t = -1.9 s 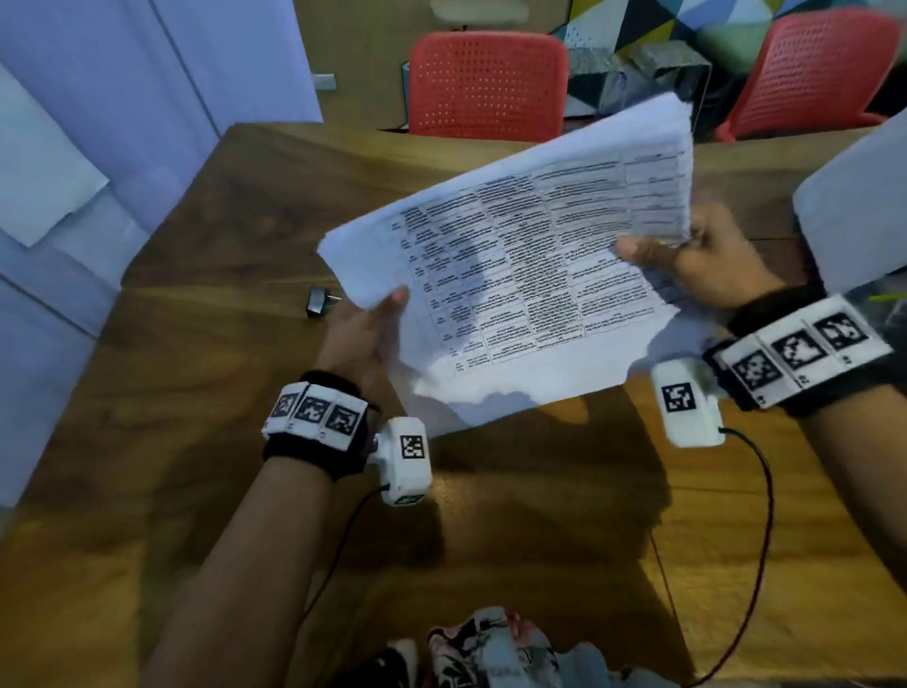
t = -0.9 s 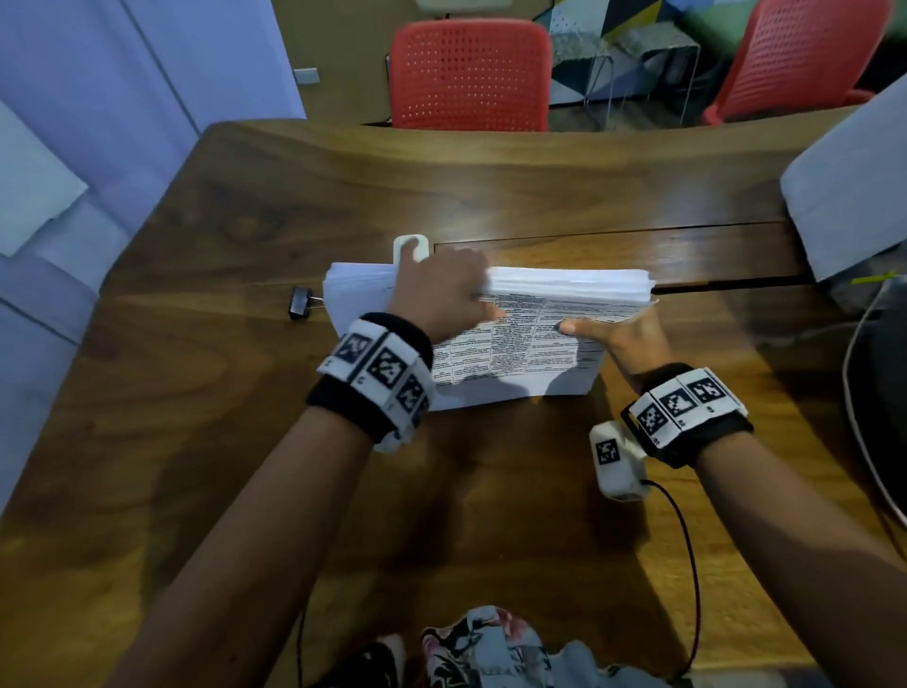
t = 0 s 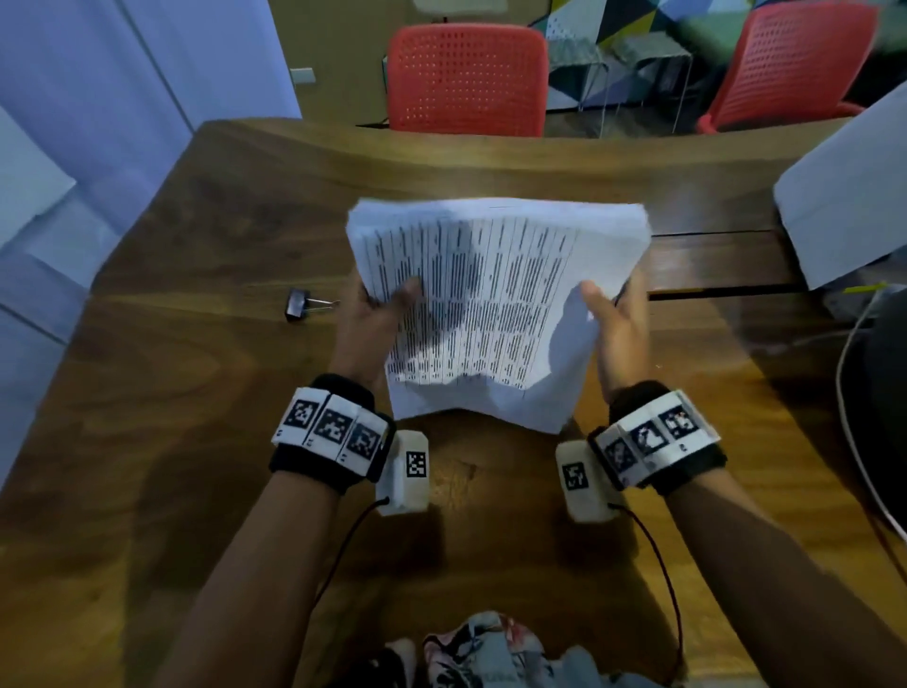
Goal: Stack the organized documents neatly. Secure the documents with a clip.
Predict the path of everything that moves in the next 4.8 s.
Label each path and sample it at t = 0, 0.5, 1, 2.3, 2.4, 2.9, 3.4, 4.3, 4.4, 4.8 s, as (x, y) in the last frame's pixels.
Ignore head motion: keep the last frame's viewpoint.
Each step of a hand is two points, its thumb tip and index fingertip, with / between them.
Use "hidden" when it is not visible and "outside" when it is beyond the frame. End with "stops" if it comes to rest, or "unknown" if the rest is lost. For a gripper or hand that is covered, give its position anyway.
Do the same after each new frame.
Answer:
stack of printed documents: (493, 305) (482, 318) (483, 314) (445, 413) (440, 425) (441, 435) stops
left hand: (408, 279)/(403, 252) (369, 218)/(370, 246) (397, 270)/(389, 249) (387, 364)/(348, 359) (383, 379)/(345, 377) (382, 395)/(352, 391) (380, 373)/(340, 344) (383, 356)/(365, 338) (373, 352)/(354, 336) (300, 322)/(280, 303)
right hand: (578, 286)/(599, 246) (580, 259)/(578, 213) (586, 302)/(577, 263) (519, 371)/(530, 355) (509, 390)/(518, 369) (491, 397)/(519, 356) (485, 387)/(490, 331) (455, 359)/(474, 315) (440, 353)/(454, 311) (379, 403)/(386, 350)

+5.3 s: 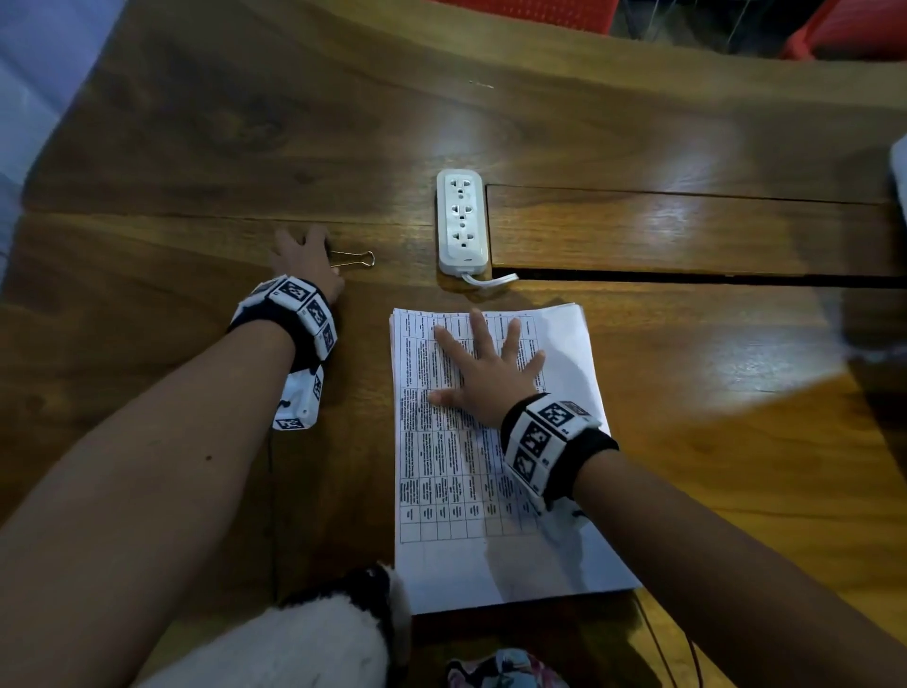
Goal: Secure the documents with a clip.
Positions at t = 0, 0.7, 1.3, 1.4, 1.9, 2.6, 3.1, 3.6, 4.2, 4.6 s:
black binder clip: (335, 257) (446, 300) (533, 352) (533, 355) (573, 347) (564, 340) (508, 346) (476, 336) stops
left hand: (331, 273)/(325, 245) (471, 324)/(456, 273) (557, 378)/(542, 329) (557, 383)/(541, 333) (579, 394)/(587, 345) (526, 342)/(532, 348) (530, 355)/(534, 331) (486, 340)/(506, 330) (427, 357)/(379, 350) (438, 346)/(381, 358)
right hand: (426, 399)/(436, 327) (507, 285)/(491, 304) (588, 353)/(589, 346) (597, 355)/(602, 350) (604, 369)/(603, 362) (578, 360)/(568, 363) (563, 342)/(559, 338) (506, 341)/(495, 334) (502, 330)/(502, 335) (502, 330)/(497, 332)

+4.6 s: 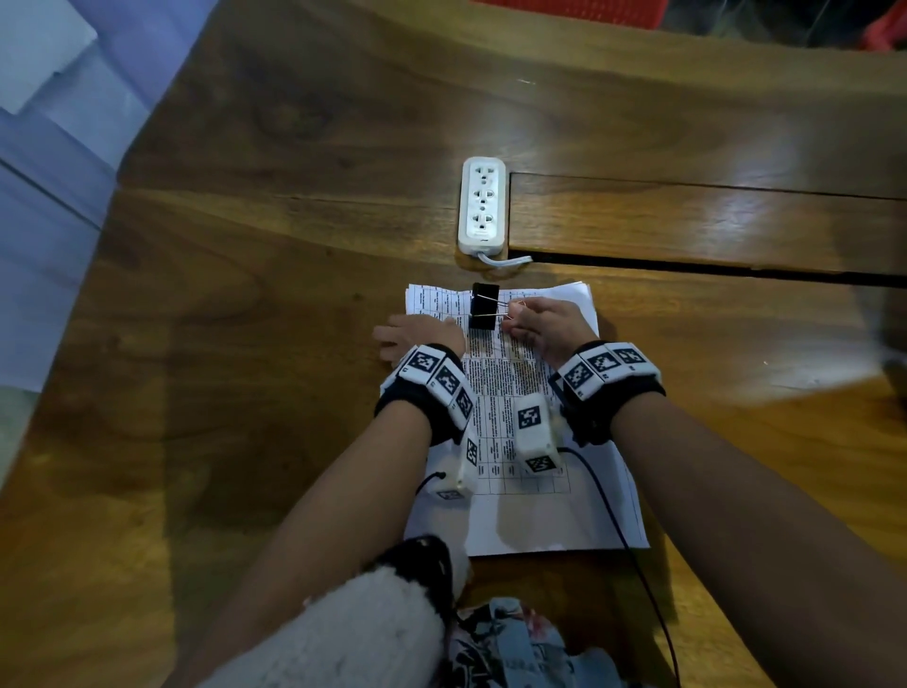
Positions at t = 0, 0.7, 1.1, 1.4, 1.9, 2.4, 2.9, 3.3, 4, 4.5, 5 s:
black binder clip: (485, 306) (480, 311) (458, 286) (463, 284) (461, 287) (453, 288) (453, 287) (452, 284) (446, 286) stops
left hand: (449, 317)/(398, 326) (421, 311)/(399, 313) (423, 307)/(428, 318) (423, 305)/(429, 316) (436, 309)/(433, 318) (423, 323)/(431, 327) (424, 324)/(424, 304) (427, 323)/(432, 305) (427, 320)/(438, 309) stops
right hand: (509, 305)/(504, 307) (504, 310)/(504, 310) (465, 267)/(468, 257) (461, 260)/(457, 248) (447, 256)/(450, 257) (441, 254)/(442, 257) (441, 253)/(442, 259) (437, 250)/(438, 255) (433, 258)/(441, 260) (422, 252)/(437, 270) (426, 253)/(429, 265)

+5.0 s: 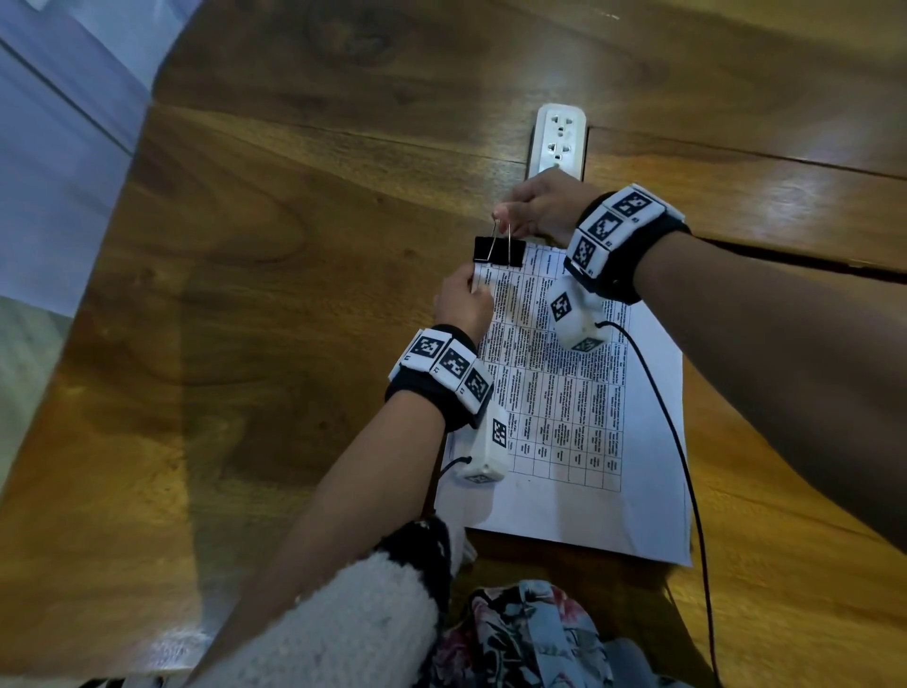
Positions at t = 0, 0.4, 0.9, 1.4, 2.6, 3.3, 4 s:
stack of printed documents: (567, 389) (566, 390) (567, 392) (573, 393) (569, 362) (323, 316) (181, 389)
black binder clip: (499, 251) (499, 252) (499, 251) (509, 246) (486, 228) (205, 172) (75, 274)
left hand: (480, 287)/(496, 277) (482, 286)/(493, 277) (474, 285)/(496, 293) (509, 268)/(475, 226) (495, 256)/(452, 254) (218, 289)/(193, 291) (63, 371)/(71, 358)
right hand: (493, 211)/(494, 225) (496, 211)/(504, 225) (499, 317)/(499, 317) (545, 262)/(550, 254) (660, 333)/(648, 316) (398, 277)/(401, 263) (268, 365)/(289, 349)

